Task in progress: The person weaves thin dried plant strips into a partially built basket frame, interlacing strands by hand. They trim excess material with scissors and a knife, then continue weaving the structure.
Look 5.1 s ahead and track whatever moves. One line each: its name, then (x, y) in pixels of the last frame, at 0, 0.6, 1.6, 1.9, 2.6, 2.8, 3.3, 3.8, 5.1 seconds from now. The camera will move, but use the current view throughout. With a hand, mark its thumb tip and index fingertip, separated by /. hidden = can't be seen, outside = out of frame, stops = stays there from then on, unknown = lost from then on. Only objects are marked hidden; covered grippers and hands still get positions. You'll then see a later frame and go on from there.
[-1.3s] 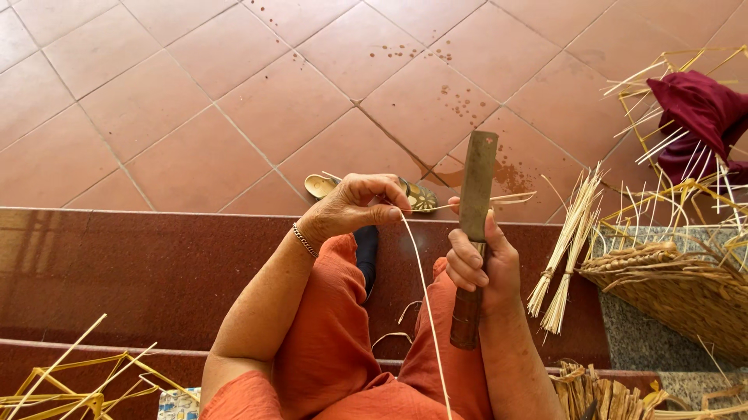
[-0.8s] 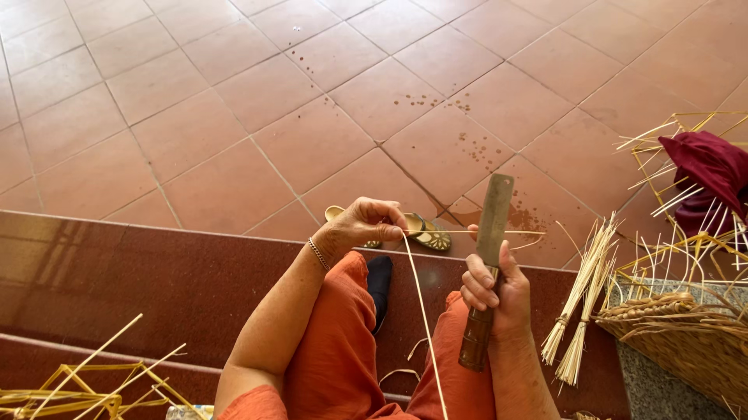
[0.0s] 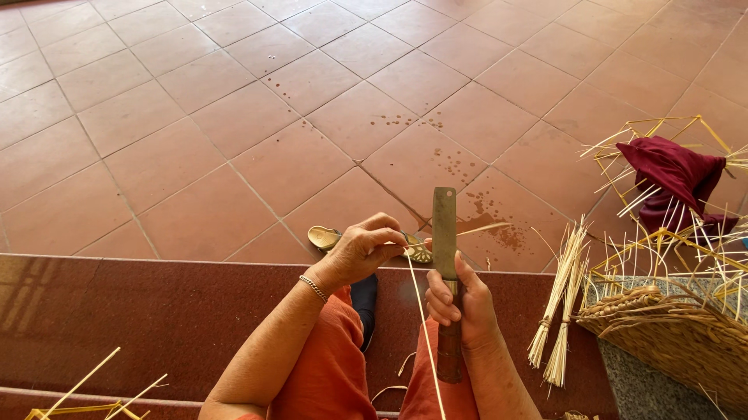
wooden-handled knife: (446, 281) (445, 268) (477, 288) (468, 300) outside outside outside outside outside
thin pale plant strip: (413, 271) (410, 265) (441, 258) (493, 269) hidden hidden hidden hidden hidden
black-handled metal scissors: hidden hidden outside outside outside outside outside outside (560, 344)
left hand: (403, 251)/(404, 245) (405, 241)/(407, 234) (434, 267)/(440, 271) (428, 278)/(427, 280) (561, 266)/(551, 278) outside outside (495, 361)/(502, 362) (359, 255)/(359, 255)
right hand: (463, 253)/(427, 243) (460, 241)/(430, 232) (492, 299)/(468, 276) (480, 334)/(479, 299) outside outside outside outside (597, 401)/(551, 361)

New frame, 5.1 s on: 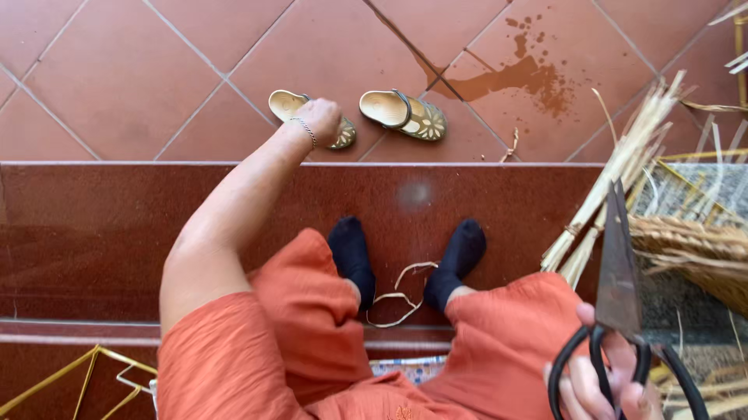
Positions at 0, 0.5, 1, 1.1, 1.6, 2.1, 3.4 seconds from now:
black-handled metal scissors: (617, 317) (601, 274) (587, 235) (584, 228) (634, 183) (624, 202) (552, 175)
olive flower-patterned clog: (309, 119) (327, 139) (393, 158) (401, 156) (405, 119) stops
olive flower-patterned clog: (403, 115) (403, 115) (405, 117) (401, 113) (441, 117) stops
left hand: (337, 126)/(338, 123) (350, 142)/(341, 115) (414, 135)/(404, 129) (408, 124)/(400, 126) (437, 47)/(430, 53) (479, 88)/(474, 79) (450, 152)/(456, 149)

